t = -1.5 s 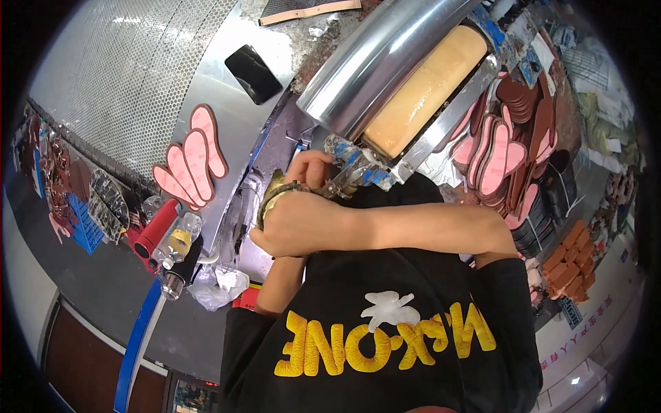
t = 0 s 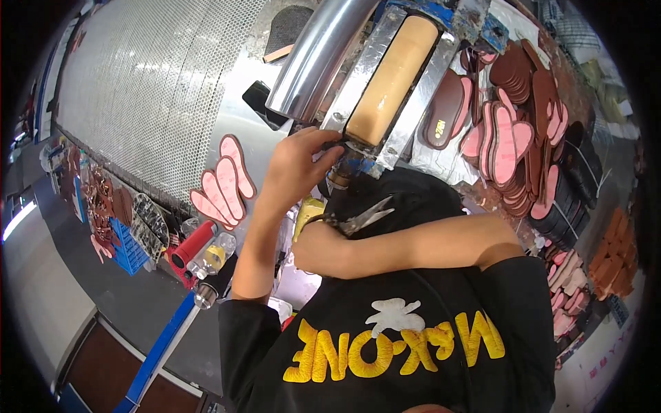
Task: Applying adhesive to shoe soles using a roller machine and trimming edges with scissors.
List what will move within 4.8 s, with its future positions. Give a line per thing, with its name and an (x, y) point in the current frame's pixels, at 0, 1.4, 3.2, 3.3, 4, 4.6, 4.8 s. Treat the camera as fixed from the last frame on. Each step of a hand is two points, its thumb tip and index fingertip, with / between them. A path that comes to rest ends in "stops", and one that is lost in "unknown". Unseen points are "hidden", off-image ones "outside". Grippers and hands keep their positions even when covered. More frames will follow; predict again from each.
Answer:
metal scissors with wrapped handles: (341, 224) (348, 209) (350, 205) (350, 205) (354, 205) (352, 152) (324, 210)
right hand: (315, 256)/(316, 253) (337, 293)/(342, 262) (349, 273)/(352, 261) (349, 272)/(352, 259) (352, 286)/(358, 261) (348, 225)/(367, 186) (336, 274)/(346, 243)

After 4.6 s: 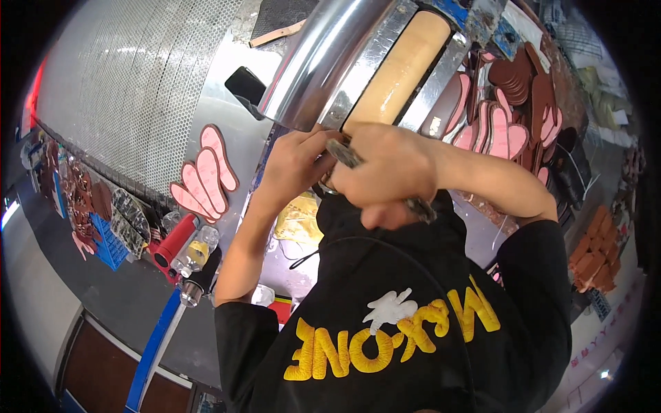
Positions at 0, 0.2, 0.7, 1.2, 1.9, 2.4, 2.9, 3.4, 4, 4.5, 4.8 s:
metal scissors with wrapped handles: (356, 165) (320, 220) (307, 229) (281, 208) hidden hidden (263, 153) (288, 186) (330, 238) (372, 241) (392, 227)
left hand: (334, 158)/(337, 141) (334, 152)/(338, 140) (332, 149)/(336, 139) (322, 154)/(327, 145) (344, 170)/(347, 160) (339, 170)/(347, 158) (264, 173)/(256, 159) (290, 154)/(299, 145) (353, 170)/(358, 159) (348, 166)/(350, 160) (348, 168)/(351, 158)
right hand: (351, 246)/(372, 203) (334, 288)/(344, 256) (316, 264)/(319, 251) (294, 237)/(299, 229) (263, 216)/(256, 213) (246, 201)/(236, 197) (253, 181)/(243, 173) (251, 183)/(248, 178) (323, 224)/(329, 222) (357, 227)/(366, 219) (382, 219)/(389, 214)

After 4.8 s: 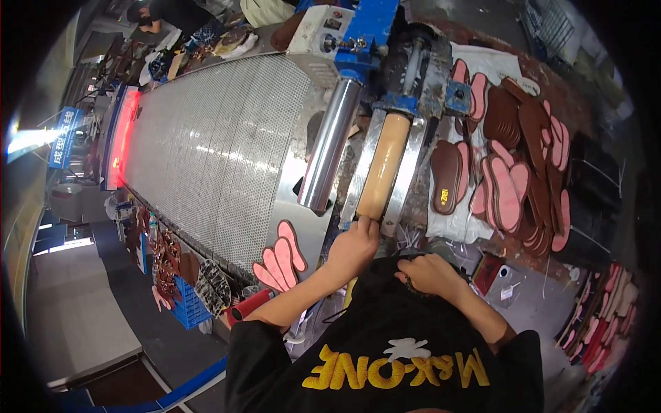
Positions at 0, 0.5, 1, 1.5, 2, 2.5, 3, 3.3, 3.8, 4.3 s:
metal scissors with wrapped handles: (411, 281) (418, 278) (429, 278) (426, 284) (445, 271) (452, 273) (451, 256) (443, 245) (471, 223) (477, 216)
left hand: (369, 238)/(369, 230) (367, 237)/(368, 233) (368, 234)/(364, 231) (368, 237)/(363, 234) (366, 243)/(360, 239) (370, 240)/(359, 238) (315, 301)/(303, 299) (308, 296)/(305, 292) (289, 276)/(299, 270) (310, 282)/(303, 283)
right hand: (402, 275)/(408, 271) (410, 271)/(415, 269) (419, 273)/(430, 270) (416, 276)/(426, 275) (436, 261)/(446, 261) (445, 261)/(454, 261) (441, 246)/(450, 244) (429, 233)/(435, 221) (464, 212)/(467, 205) (469, 208)/(472, 203)

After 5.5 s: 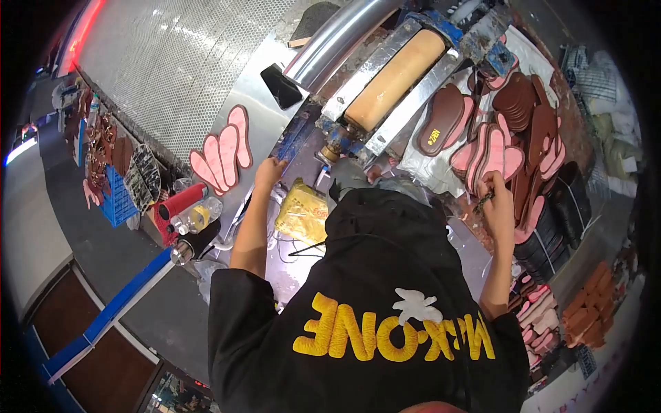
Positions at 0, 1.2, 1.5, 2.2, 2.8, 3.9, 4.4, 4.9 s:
metal scissors with wrapped handles: (483, 199) (462, 64) (447, 24) (392, 54) (411, 39) (364, 88) (343, 100) (414, 37)
left hand: (285, 164)/(277, 167) (321, 126)/(319, 123) (315, 125)/(315, 116) (316, 129)/(319, 120) (318, 128)/(320, 118) (315, 126)/(322, 117) (297, 133)/(313, 117) (299, 135)/(314, 119)
right hand: (483, 181)/(487, 180) (538, 51)/(518, 55) (496, 13)/(487, 18) (416, 12)/(414, 36) outside/(434, 15) (374, 47)/(379, 69) (345, 74)/(358, 85) outside/(435, 16)

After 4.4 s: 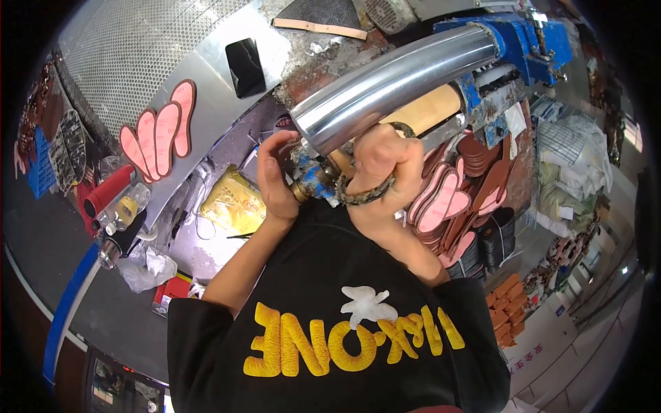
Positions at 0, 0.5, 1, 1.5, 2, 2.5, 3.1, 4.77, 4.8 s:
metal scissors with wrapped handles: (356, 170) (449, 107) (405, 139) (467, 120) (488, 185) (483, 199) (487, 193) (487, 169) (487, 167)
left hand: (267, 158)/(286, 134) (268, 159)/(285, 136) (269, 157)/(281, 134) (272, 153)/(284, 135) (352, 140)/(376, 129) (369, 123)/(378, 118) (358, 114)/(366, 110) (376, 100)/(377, 94) (376, 100)/(377, 93)
right hand: (375, 145)/(376, 153) (503, 89)/(482, 96) (467, 131)/(440, 131) (557, 138)/(522, 120) (560, 218)/(529, 195) (541, 215)/(515, 209) (545, 211)/(518, 204) (563, 227)/(535, 198) (564, 227)/(535, 197)

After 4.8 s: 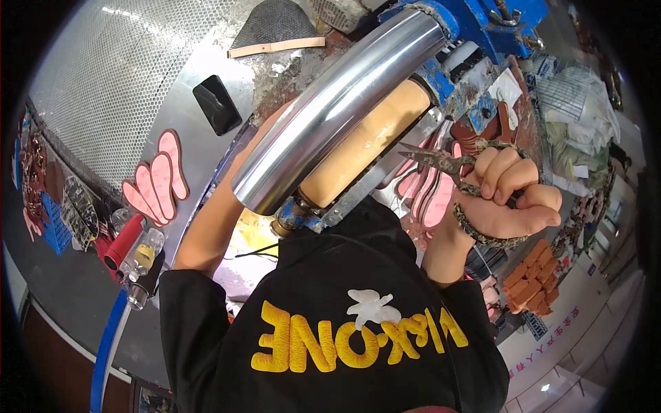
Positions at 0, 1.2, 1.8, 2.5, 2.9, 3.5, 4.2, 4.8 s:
metal scissors with wrapped handles: (461, 173) (429, 99) (401, 104) (378, 133) (396, 116) (396, 137) (385, 130) (393, 129)
left hand: (339, 115)/(340, 106) (270, 145)/(265, 143) (267, 161)/(263, 150) (264, 169)/(262, 162) (266, 174)/(266, 168) (258, 189)/(262, 179) (267, 184)/(266, 175) (272, 175)/(263, 174)
right hand: (560, 232)/(523, 198) (503, 83)/(473, 83) (451, 68)/(435, 80) (434, 90)/(415, 102) (451, 86)/(432, 92) (482, 106)/(445, 113) (462, 88)/(429, 105) (474, 91)/(437, 102)

